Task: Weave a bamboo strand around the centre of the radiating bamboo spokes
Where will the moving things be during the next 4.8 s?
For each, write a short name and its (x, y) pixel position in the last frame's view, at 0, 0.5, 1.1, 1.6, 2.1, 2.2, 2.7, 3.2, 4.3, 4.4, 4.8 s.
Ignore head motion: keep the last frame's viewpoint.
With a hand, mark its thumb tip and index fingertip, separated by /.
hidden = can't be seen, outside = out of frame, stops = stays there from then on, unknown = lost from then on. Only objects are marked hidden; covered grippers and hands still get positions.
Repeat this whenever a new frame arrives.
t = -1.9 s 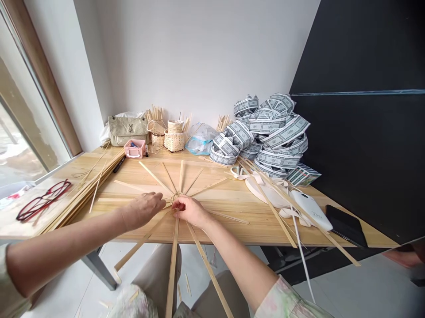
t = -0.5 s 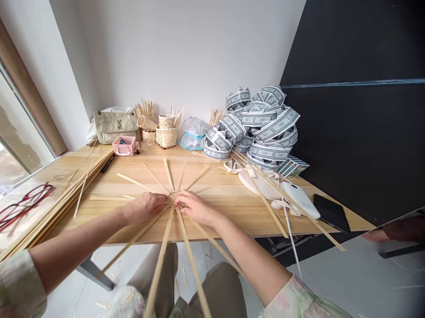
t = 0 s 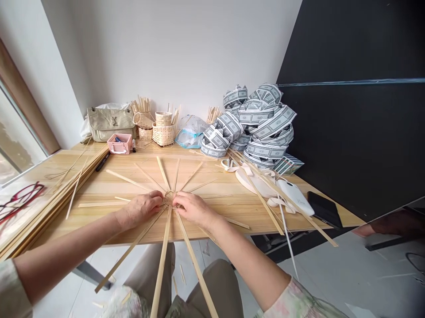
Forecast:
thin bamboo weaving strand: (167, 204) (167, 203) (167, 203) (167, 203) (163, 207) (163, 207) (133, 194) (126, 217) (158, 201) (161, 203) (164, 204)
left hand: (158, 205)/(159, 210) (159, 204)/(162, 208) (159, 207)/(161, 212) (159, 205)/(164, 209) (160, 205)/(161, 210) (160, 205)/(161, 209) (102, 197)/(106, 196) (105, 230)/(119, 235) (150, 205)/(148, 211) (152, 206)/(151, 212) (153, 204)/(151, 213)
right hand: (179, 208)/(173, 209) (176, 207)/(172, 208) (177, 207)/(171, 208) (176, 206)/(169, 203) (165, 207)/(163, 207) (164, 208)/(163, 207) (168, 205)/(165, 206) (166, 212)/(163, 214) (163, 213)/(162, 213) (166, 214)/(165, 214) (172, 216)/(172, 210)

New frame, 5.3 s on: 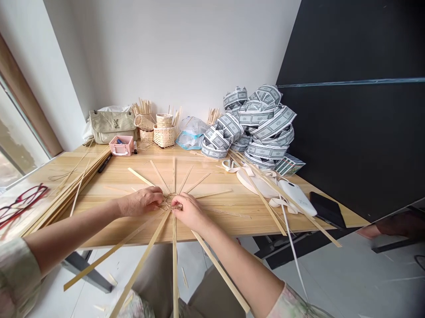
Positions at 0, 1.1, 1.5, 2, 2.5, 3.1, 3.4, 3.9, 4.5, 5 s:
thin bamboo weaving strand: (166, 206) (167, 208) (166, 207) (168, 204) (169, 202) (170, 206) (169, 206) (165, 207) (145, 220) (151, 208)
left hand: (159, 203)/(158, 208) (157, 206)/(155, 213) (156, 205)/(156, 211) (161, 204)/(163, 208) (163, 202)/(165, 205) (162, 204)/(166, 207) (162, 204)/(165, 206) (162, 204)/(163, 208) (137, 267)/(125, 262) (141, 203)/(149, 219)

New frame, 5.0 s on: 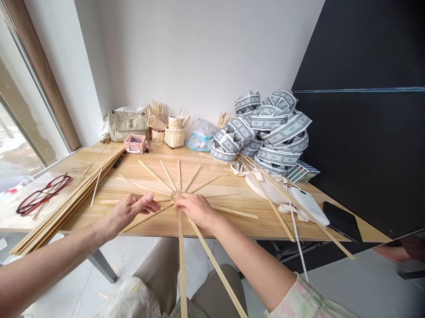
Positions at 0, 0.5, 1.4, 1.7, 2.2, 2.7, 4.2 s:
thin bamboo weaving strand: (163, 202) (164, 206) (169, 203) (172, 202) (176, 206) (178, 205) (179, 204)
left hand: (156, 195)/(161, 212) (162, 220)/(161, 221) (157, 205)/(160, 211) (161, 200)/(166, 205) (168, 205)/(167, 210) (173, 205)/(169, 211) (173, 205)/(176, 207)
right hand: (180, 206)/(177, 210) (179, 208)/(178, 212) (179, 208)/(177, 209) (181, 207)/(177, 209) (189, 210)/(180, 214) (190, 211)/(182, 210) (187, 206)/(184, 207)

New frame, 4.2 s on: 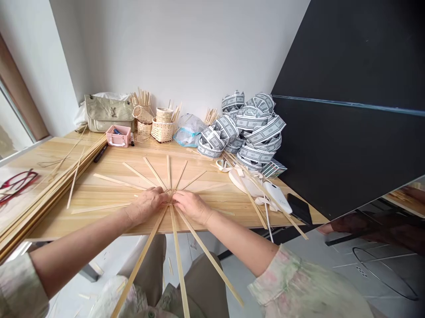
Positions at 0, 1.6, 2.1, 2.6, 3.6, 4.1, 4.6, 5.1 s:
thin bamboo weaving strand: (169, 201) (138, 188) (134, 220) (155, 201) (160, 200) (166, 201) stops
right hand: (177, 203)/(174, 204) (169, 201)/(166, 203) (170, 203)/(167, 205) (168, 207)/(164, 209) (166, 207)/(164, 208) (174, 206)/(170, 208) (171, 211)/(173, 208) (175, 204)/(171, 206)

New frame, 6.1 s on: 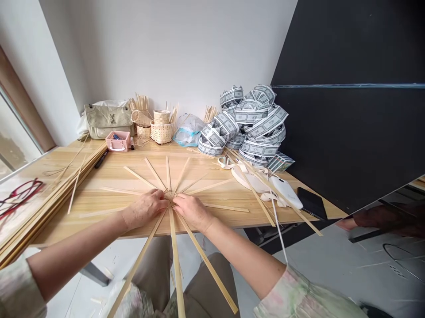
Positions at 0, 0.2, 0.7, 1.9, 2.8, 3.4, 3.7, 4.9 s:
radial bamboo spoke base: (169, 198) (170, 196) (170, 197) (169, 186) (167, 185) (167, 180) stops
thin bamboo weaving strand: (169, 203) (169, 202) (169, 203) (169, 189) (160, 186) stops
pale narrow bamboo strip: (76, 185) (76, 185) (76, 185) (76, 185) (76, 185) (72, 191) (74, 187) (124, 170)
left hand: (165, 206)/(164, 210) (163, 207)/(165, 210) (164, 206)/(165, 207) (166, 194)/(168, 197) (148, 188)/(150, 189) (69, 185)/(79, 185) (80, 184)/(84, 173) (73, 198)/(85, 183)
right hand: (174, 206)/(175, 208) (174, 206)/(174, 208) (175, 203)/(173, 205) (175, 192)/(171, 193) (179, 191)/(170, 191) (185, 183)/(179, 187) (180, 192)/(176, 200) (158, 166)/(155, 167)

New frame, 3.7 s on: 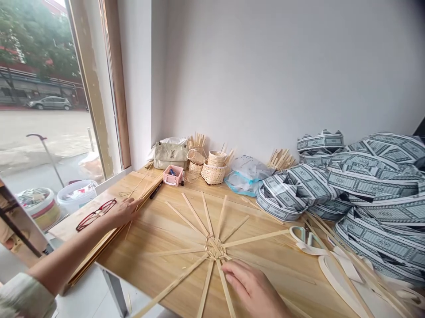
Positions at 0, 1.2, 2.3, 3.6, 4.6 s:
pale narrow bamboo strip: (133, 215) (176, 229) (201, 233) (199, 241) (239, 271)
left hand: (138, 211)/(143, 200) (131, 237)/(143, 224) (192, 249)/(186, 257) (177, 225)/(172, 232) (161, 183)/(165, 182)
right hand: (229, 271)/(221, 279) (209, 233)/(204, 228) (205, 215)/(199, 222) (208, 216)/(207, 226) (277, 208)/(273, 212)

